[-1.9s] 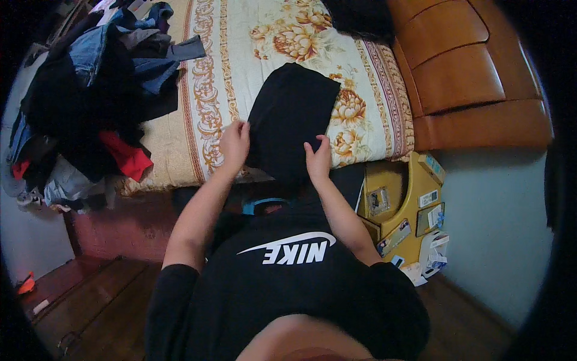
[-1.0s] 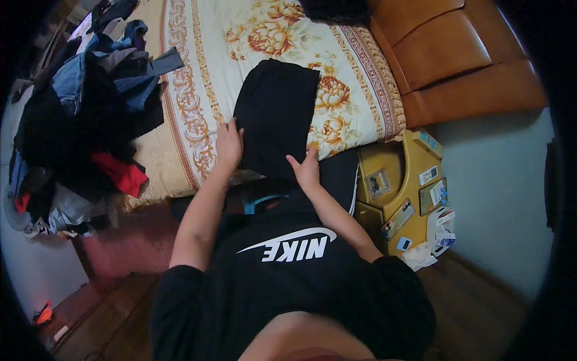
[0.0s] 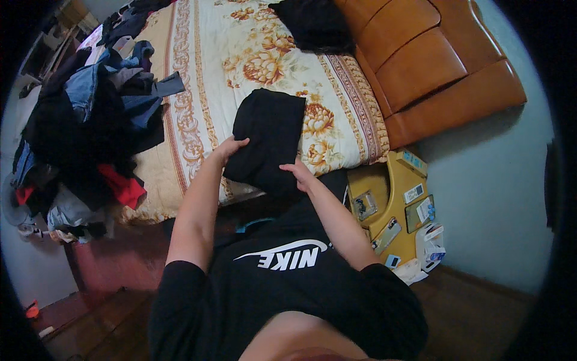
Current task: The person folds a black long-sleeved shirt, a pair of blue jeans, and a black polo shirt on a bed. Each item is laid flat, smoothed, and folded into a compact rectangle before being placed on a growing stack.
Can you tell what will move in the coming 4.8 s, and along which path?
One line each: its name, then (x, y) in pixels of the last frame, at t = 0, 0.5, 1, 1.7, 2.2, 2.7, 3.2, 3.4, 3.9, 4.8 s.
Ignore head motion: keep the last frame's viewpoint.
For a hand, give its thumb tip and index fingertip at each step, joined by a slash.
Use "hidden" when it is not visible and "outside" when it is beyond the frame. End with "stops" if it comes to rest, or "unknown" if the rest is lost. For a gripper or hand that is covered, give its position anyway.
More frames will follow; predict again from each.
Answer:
black folded trousers: (267, 138) (300, 77) (315, 17) (310, 22) (318, 25) (320, 24) (322, 28) (312, 19) stops
black trousers with red waistband stripe: (83, 143) (83, 143) (83, 143) (83, 143) (83, 143) (83, 143) (83, 143) (83, 143) (83, 143) (55, 122)
left hand: (251, 137)/(247, 139) (271, 54)/(277, 63) (301, 13)/(299, 15) (294, 9)/(292, 7) (300, 21)/(295, 14) (298, 24)/(304, 23) (309, 18)/(309, 9) (315, 39)/(311, 30) (247, 168)/(248, 159) (53, 127)/(57, 120)
right hand: (280, 166)/(280, 151) (333, 68)/(321, 72) (342, 19)/(342, 15) (338, 15)/(339, 17) (343, 25)/(345, 26) (327, 51)/(331, 45) (322, 77)/(324, 70) (321, 77)/(324, 70) (295, 124)/(297, 114) (220, 168)/(220, 167)

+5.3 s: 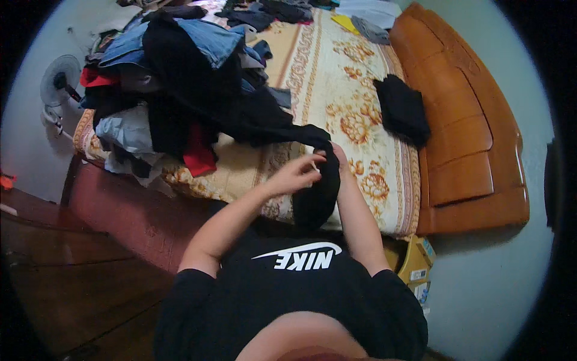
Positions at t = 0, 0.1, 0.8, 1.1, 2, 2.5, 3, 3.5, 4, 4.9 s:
black trousers with red waistband stripe: (239, 108) (266, 123) (301, 147) (314, 163) (304, 177) (351, 61) (302, 144) (283, 161) (274, 159) (290, 167)
left hand: (314, 171)/(318, 159) (285, 159)/(285, 148) (271, 174)/(269, 173) (332, 204)/(330, 205) (288, 127)/(278, 122) (290, 39)/(288, 24) (238, 144)/(239, 142) (215, 163)/(216, 158) (214, 136)/(203, 135) (250, 186)/(257, 178)
right hand: (324, 140)/(318, 142) (335, 156)/(329, 156) (388, 165)/(386, 161) (391, 168)/(393, 168) (323, 213)/(327, 208) (407, 105)/(410, 97) (351, 197)/(351, 192) (351, 210)/(350, 205) (385, 174)/(388, 178) (408, 200)/(409, 200)

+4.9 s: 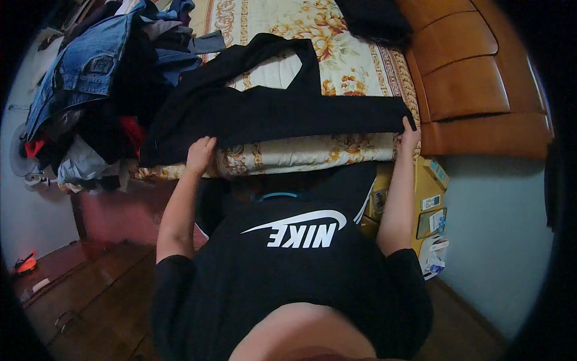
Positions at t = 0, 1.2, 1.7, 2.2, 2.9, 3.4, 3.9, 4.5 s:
black trousers with red waistband stripe: (248, 113) (250, 122) (241, 91) (271, 118) (281, 127) (286, 128) (285, 129) (276, 130)
left hand: (211, 150)/(216, 139) (200, 79)/(201, 67) (148, 72)/(137, 71) (172, 121)/(175, 106) (181, 145)/(190, 133) (205, 142)/(215, 129) (267, 148)/(272, 128) (234, 102)/(236, 91)
right hand: (402, 116)/(405, 116) (308, 73)/(318, 67) (389, 62)/(385, 55) (371, 115)/(371, 104) (362, 138)/(362, 137) (386, 132)/(393, 125) (385, 122)/(394, 125) (387, 120)/(395, 120)

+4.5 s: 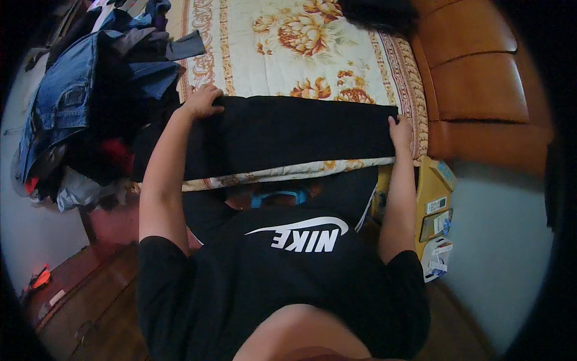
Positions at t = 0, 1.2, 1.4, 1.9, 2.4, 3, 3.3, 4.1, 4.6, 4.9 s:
black trousers with red waistband stripe: (266, 135) (247, 126) (243, 125) (241, 122) (237, 129) (256, 127) (274, 132) (286, 129) (270, 131) (272, 131)
left hand: (219, 109)/(220, 95) (170, 167)/(169, 173) (174, 166)/(164, 172) (186, 159)/(181, 167) (157, 167)/(150, 165) (158, 159)/(147, 157) (178, 163)/(164, 153) (255, 163)/(259, 138) (233, 122)/(229, 100) (236, 101)/(229, 81)
right hand: (389, 117)/(398, 115) (254, 161)/(247, 152) (245, 160)/(238, 153) (243, 158)/(237, 152) (239, 168)/(231, 160) (272, 164)/(268, 154) (405, 137)/(412, 135) (408, 118)/(415, 122) (413, 125)/(419, 127) (415, 128)/(419, 133)

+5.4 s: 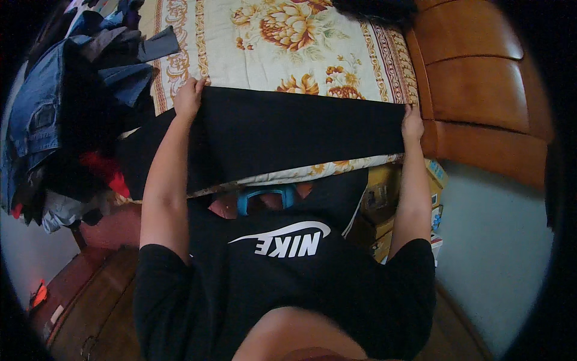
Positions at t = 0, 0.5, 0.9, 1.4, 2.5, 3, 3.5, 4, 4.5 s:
left hand: (204, 80)/(197, 86) (234, 102)/(228, 81) (258, 155)/(257, 132) (235, 163)/(228, 140) (228, 110)/(207, 96) (167, 128)/(154, 115) (266, 164)/(262, 141) (199, 163)/(192, 144) (182, 129)/(171, 113)
right hand: (405, 105)/(412, 110) (332, 108)/(338, 89) (322, 106)/(327, 92) (303, 132)/(315, 108) (398, 115)/(407, 112) (406, 116)/(408, 116) (412, 115)/(411, 114) (440, 103)/(437, 100) (458, 108)/(456, 103)

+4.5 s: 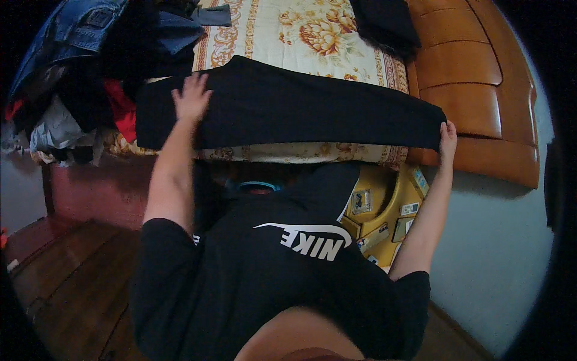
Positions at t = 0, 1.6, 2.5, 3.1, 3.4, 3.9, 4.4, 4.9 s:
black trousers with red waistband stripe: (284, 108) (242, 107) (251, 109) (250, 107) (251, 107) (248, 109) (274, 98) (303, 105)
left hand: (207, 93)/(202, 76) (245, 95)/(237, 94) (266, 103)/(258, 100) (269, 123)/(262, 100) (252, 144)/(246, 120) (173, 134)/(174, 135) (237, 113)/(225, 97) (314, 147)/(319, 130)
right hand: (443, 119)/(441, 116) (330, 99)/(331, 99) (332, 111)/(344, 98) (309, 111)/(322, 93) (269, 113)/(276, 93) (262, 115)/(270, 95) (267, 105)/(257, 99) (343, 112)/(340, 97)

